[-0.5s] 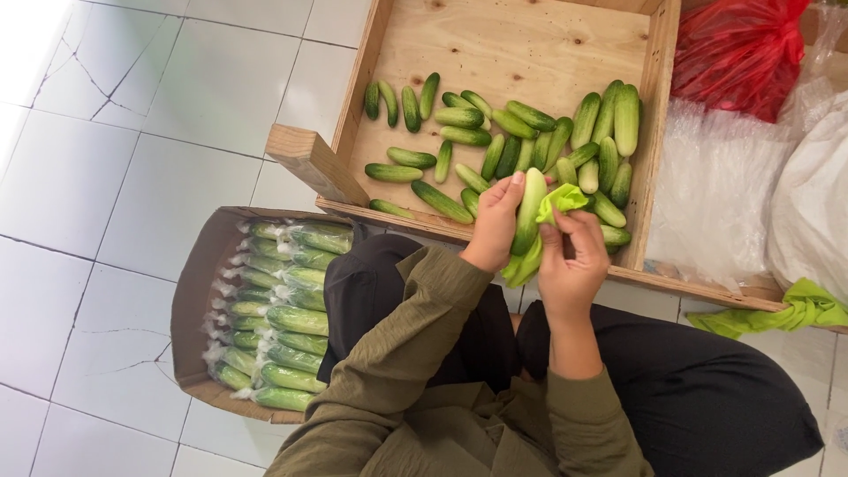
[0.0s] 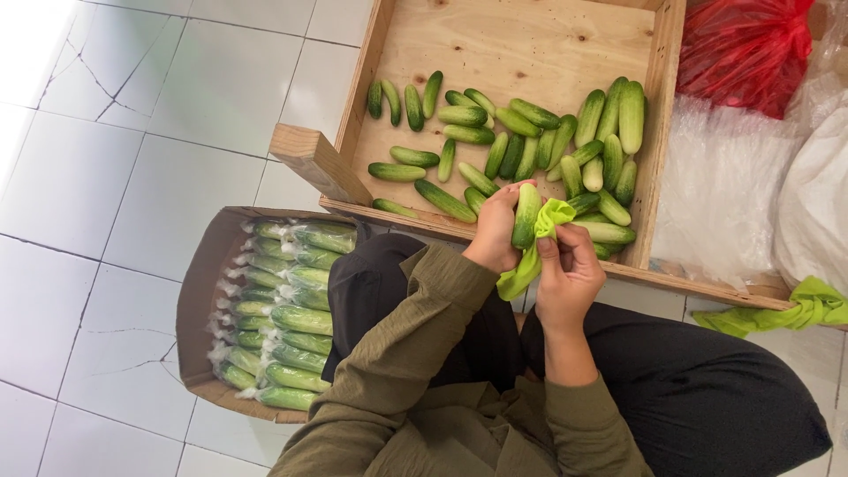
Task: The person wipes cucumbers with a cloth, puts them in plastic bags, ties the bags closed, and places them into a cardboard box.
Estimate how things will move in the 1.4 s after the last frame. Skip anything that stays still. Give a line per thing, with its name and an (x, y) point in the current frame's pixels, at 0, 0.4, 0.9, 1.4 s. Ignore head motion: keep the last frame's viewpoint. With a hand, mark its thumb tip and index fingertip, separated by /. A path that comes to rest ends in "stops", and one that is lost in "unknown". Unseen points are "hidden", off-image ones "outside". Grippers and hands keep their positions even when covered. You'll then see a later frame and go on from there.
lime green cloth: (542, 235) (528, 238) (556, 214) (547, 206)
left hand: (514, 189)/(534, 182) (493, 192)/(509, 183) (543, 170)/(558, 169) (510, 168)/(526, 162)
right hand: (545, 233)/(550, 227) (519, 249)/(521, 246) (557, 221)/(560, 213) (543, 211)/(540, 204)

